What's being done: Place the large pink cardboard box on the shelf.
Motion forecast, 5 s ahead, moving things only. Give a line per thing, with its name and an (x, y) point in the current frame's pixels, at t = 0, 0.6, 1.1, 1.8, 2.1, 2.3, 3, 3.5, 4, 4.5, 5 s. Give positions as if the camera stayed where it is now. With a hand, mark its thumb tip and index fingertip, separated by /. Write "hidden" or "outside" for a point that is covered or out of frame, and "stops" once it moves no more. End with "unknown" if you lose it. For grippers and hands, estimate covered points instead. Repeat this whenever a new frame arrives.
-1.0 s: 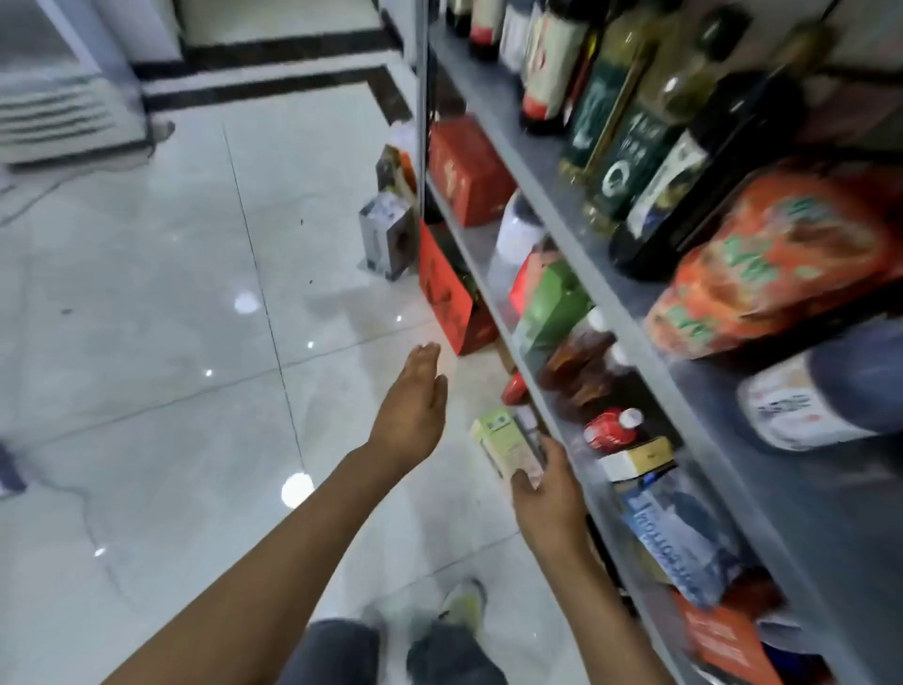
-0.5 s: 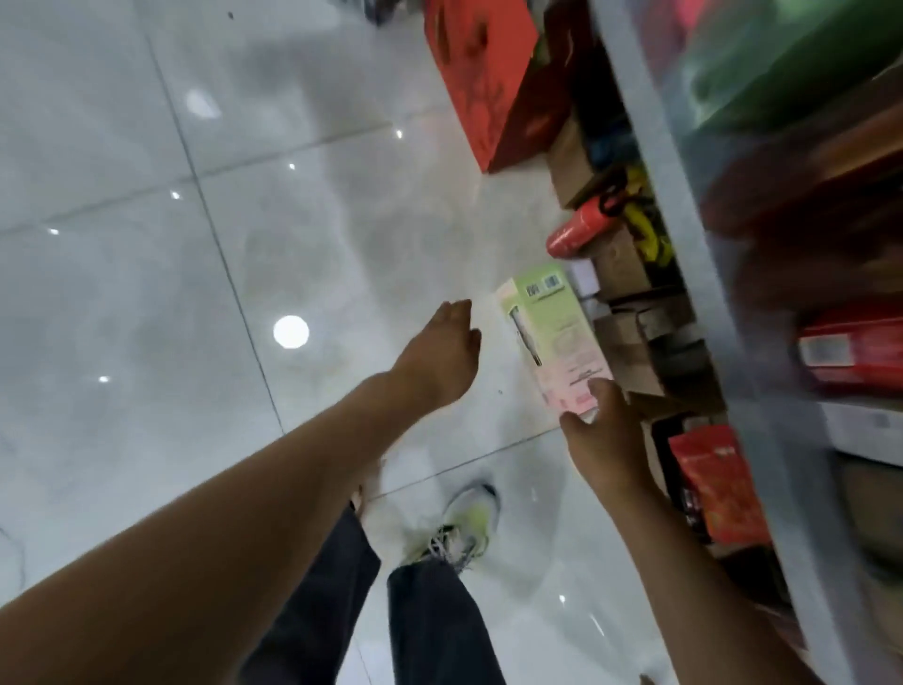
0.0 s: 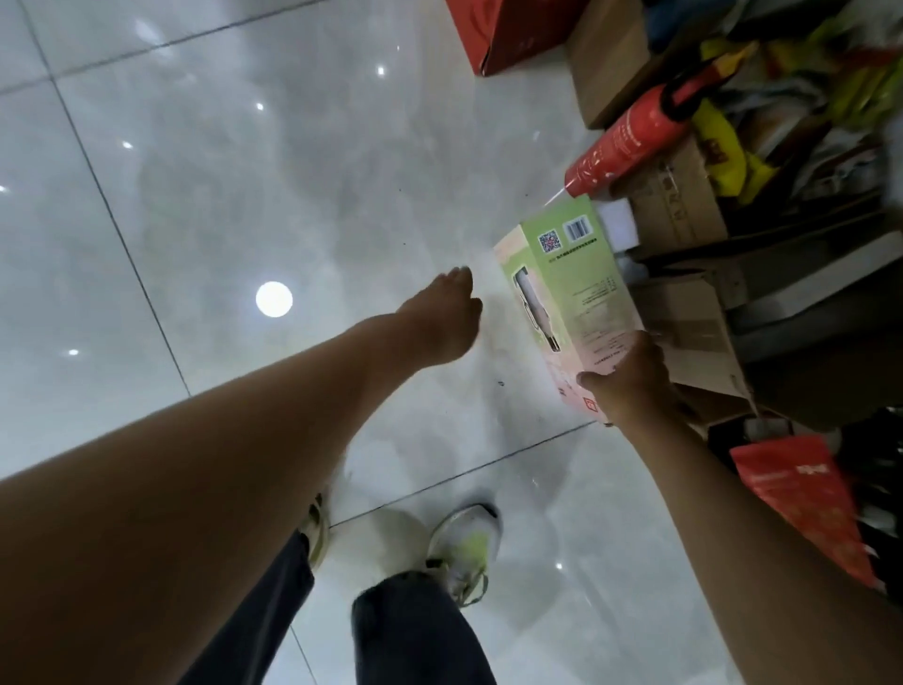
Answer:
large pink and green cardboard box: (571, 308) (567, 309) (478, 308) hidden hidden hidden hidden hidden hidden hidden hidden
left hand: (468, 298)/(459, 269) (463, 323)/(439, 297) (389, 305)/(384, 320) unknown
right hand: (576, 381)/(626, 341) (563, 369)/(630, 301) (529, 365)/(540, 320) unknown

